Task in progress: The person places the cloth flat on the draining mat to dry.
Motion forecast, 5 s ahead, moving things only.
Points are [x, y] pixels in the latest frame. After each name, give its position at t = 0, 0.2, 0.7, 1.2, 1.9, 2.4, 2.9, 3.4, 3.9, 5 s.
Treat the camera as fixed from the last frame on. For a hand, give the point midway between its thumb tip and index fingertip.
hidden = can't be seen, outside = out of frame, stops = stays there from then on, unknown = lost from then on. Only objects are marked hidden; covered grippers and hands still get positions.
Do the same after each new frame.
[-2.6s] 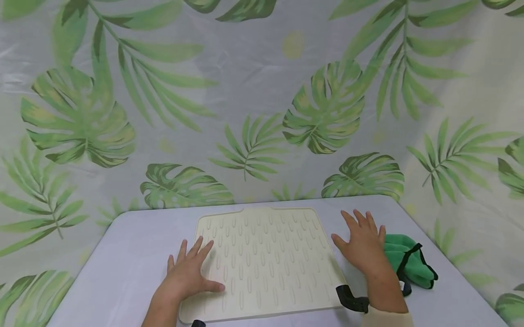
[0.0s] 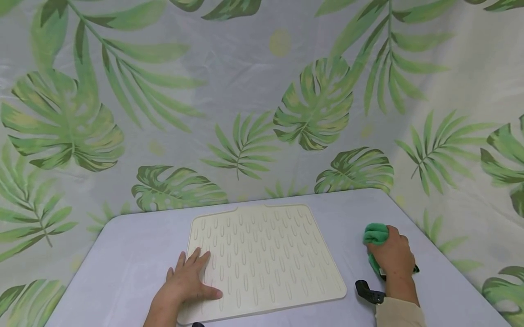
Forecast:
green cloth with black trim: [377, 240] [380, 233] [386, 228] [389, 219] [384, 215] [380, 212] [371, 216] [363, 211] [343, 208] [345, 207]
right hand: [380, 234] [387, 230] [391, 223] [391, 213] [383, 207] [377, 204] [365, 203] [362, 203] [349, 202] [344, 202]

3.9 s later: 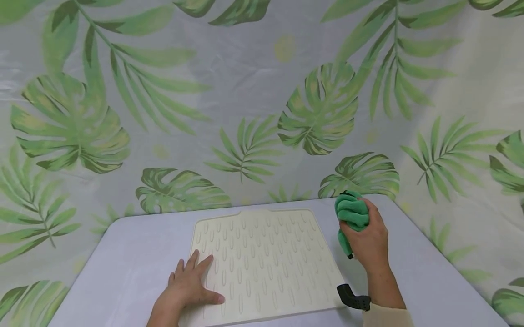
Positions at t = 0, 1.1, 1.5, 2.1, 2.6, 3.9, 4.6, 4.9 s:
green cloth with black trim: [351, 215] [347, 214] [344, 214] [342, 214] [326, 218] [294, 233] [281, 243] [276, 246]
right hand: [354, 208] [348, 207] [346, 208] [345, 206] [329, 208] [296, 224] [282, 234] [277, 235]

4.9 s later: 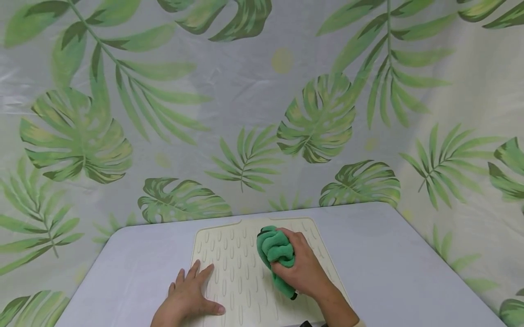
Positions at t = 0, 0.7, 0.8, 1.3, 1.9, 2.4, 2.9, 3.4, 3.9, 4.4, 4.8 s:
green cloth with black trim: [276, 253] [264, 257] [263, 257] [258, 271] [263, 274] [270, 275] [268, 271] [259, 265] [260, 270] [260, 266] [258, 273]
right hand: [277, 243] [266, 249] [266, 250] [261, 263] [267, 264] [291, 265] [284, 254] [303, 242] [285, 246] [297, 251] [296, 258]

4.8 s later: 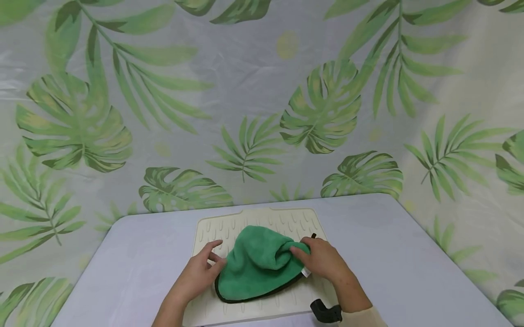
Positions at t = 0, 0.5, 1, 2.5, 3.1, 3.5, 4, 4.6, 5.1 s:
left hand: [230, 250] [236, 249] [234, 251] [223, 250] [220, 247] [216, 246] [220, 243] [221, 274] [214, 247]
right hand: [297, 249] [290, 258] [284, 249] [299, 244] [297, 240] [300, 240] [300, 232] [310, 252] [303, 238]

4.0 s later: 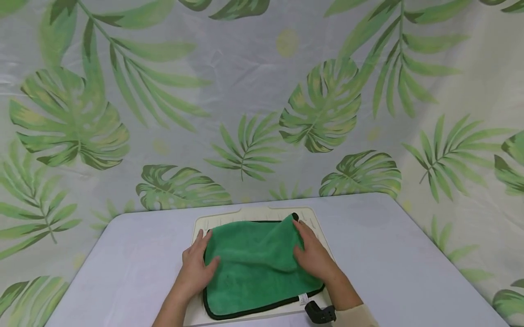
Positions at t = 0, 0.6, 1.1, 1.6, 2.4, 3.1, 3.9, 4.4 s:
left hand: [218, 242] [219, 273] [212, 246] [220, 249] [212, 233] [216, 228] [215, 234] [217, 248]
right hand: [298, 231] [309, 252] [301, 237] [293, 237] [299, 229] [296, 221] [299, 227] [306, 249]

